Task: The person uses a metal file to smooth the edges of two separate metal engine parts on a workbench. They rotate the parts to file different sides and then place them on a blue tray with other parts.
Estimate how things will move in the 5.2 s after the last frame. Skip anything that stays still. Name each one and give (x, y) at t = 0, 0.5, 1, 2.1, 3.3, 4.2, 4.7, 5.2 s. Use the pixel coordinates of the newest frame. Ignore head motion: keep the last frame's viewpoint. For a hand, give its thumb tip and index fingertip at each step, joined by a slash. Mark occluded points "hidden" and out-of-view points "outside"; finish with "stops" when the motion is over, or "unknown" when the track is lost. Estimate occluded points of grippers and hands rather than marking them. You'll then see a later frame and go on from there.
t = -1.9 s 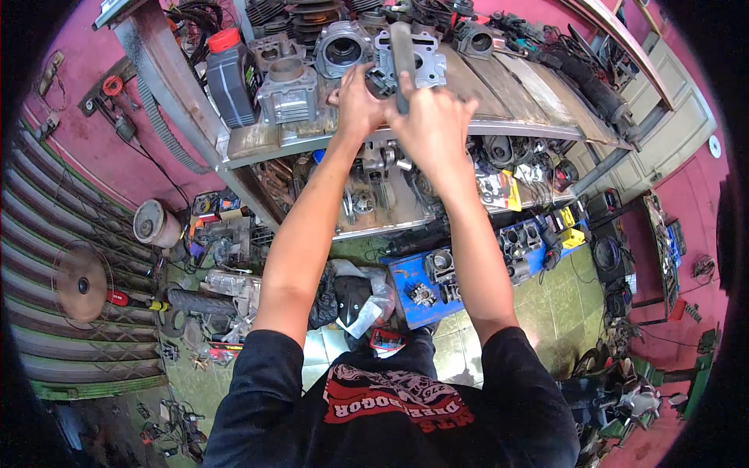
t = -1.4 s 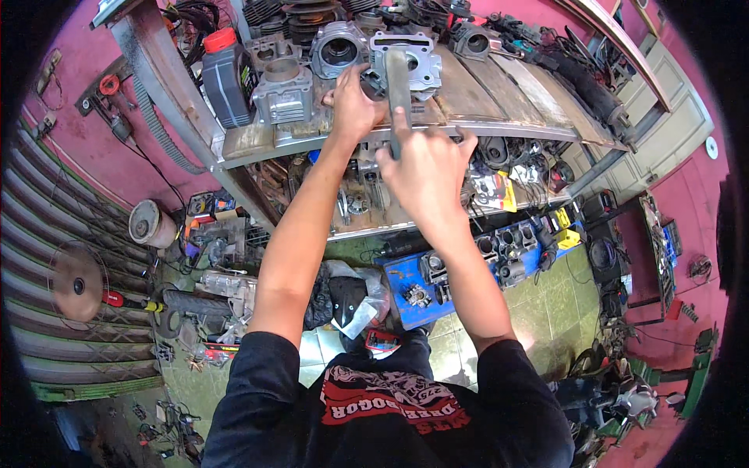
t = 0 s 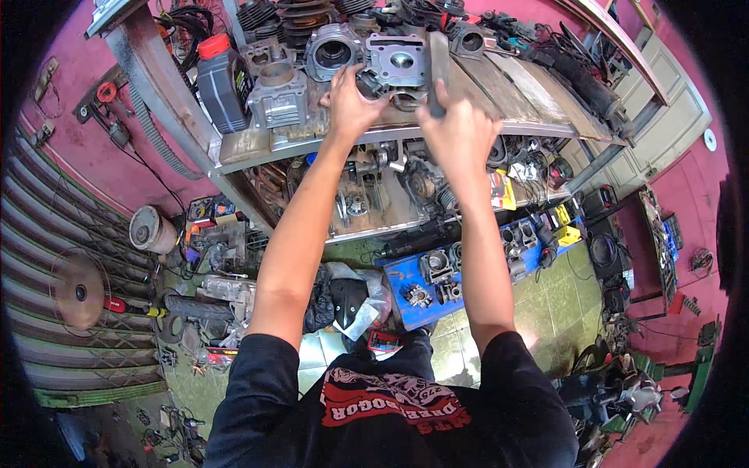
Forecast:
flat metal file: (439, 74) (405, 97) (426, 82) (424, 91) (454, 102) (430, 72) (416, 94) (411, 127)
silver finned cylinder head: (396, 63) (397, 67) (391, 66) (392, 66) (412, 63) (417, 66) (421, 75) (420, 84)
left hand: (391, 95)/(360, 64) (390, 96)/(359, 66) (393, 93)/(360, 61) (388, 46)/(388, 39) (419, 68)/(396, 28) (408, 93)/(385, 49) (401, 104)/(383, 62) (385, 109)/(386, 74)
right hand: (422, 109)/(439, 83) (390, 140)/(405, 105) (415, 122)/(431, 96) (413, 135)/(426, 101) (434, 139)/(454, 110) (421, 117)/(429, 81) (413, 145)/(418, 107) (409, 175)/(413, 139)

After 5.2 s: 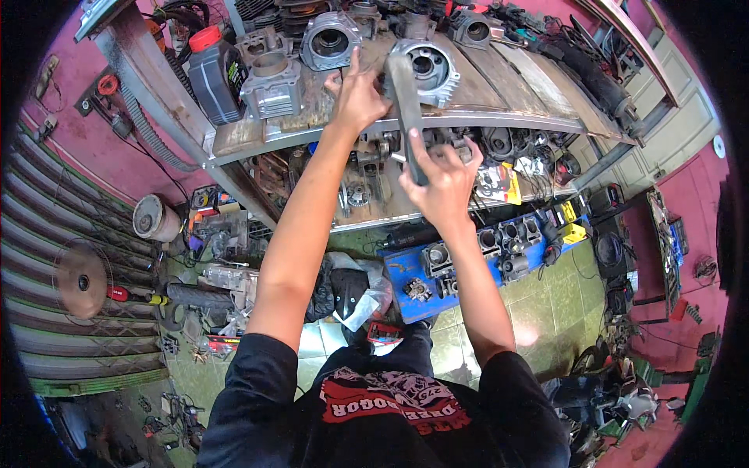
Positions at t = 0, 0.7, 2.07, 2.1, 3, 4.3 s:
flat metal file: (408, 117) (412, 103) (430, 115) (440, 104) (438, 116) (457, 123)
right hand: (406, 167)/(410, 129) (413, 150)/(415, 116) (417, 159)/(432, 124) (420, 150)/(438, 114) (419, 159)/(438, 126) (439, 167)/(459, 135)

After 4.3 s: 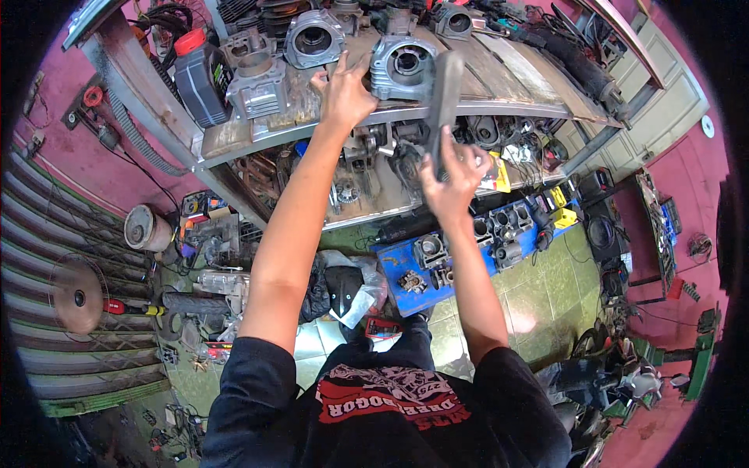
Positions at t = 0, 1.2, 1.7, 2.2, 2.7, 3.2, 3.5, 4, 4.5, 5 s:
flat metal file: (442, 112) (452, 54) (486, 70) stops
silver finned cylinder head: (405, 68) (404, 69) (409, 73) (403, 68) (395, 50) (386, 42) (382, 40) (380, 39) (378, 37) (386, 36)
left hand: (370, 93)/(371, 54) (373, 98)/(367, 59) (396, 116)/(370, 60) (384, 99)/(380, 48) (377, 76)/(373, 38) (367, 66)/(363, 31) unknown
right hand: (427, 157)/(445, 124) (449, 72)/(462, 42) (418, 104)/(435, 50) (425, 91)/(422, 49) (410, 75)/(409, 29) (401, 66)/(397, 21) (396, 64)/(394, 20) (393, 61)/(391, 18) (392, 59)/(389, 17) (406, 50)/(403, 23)

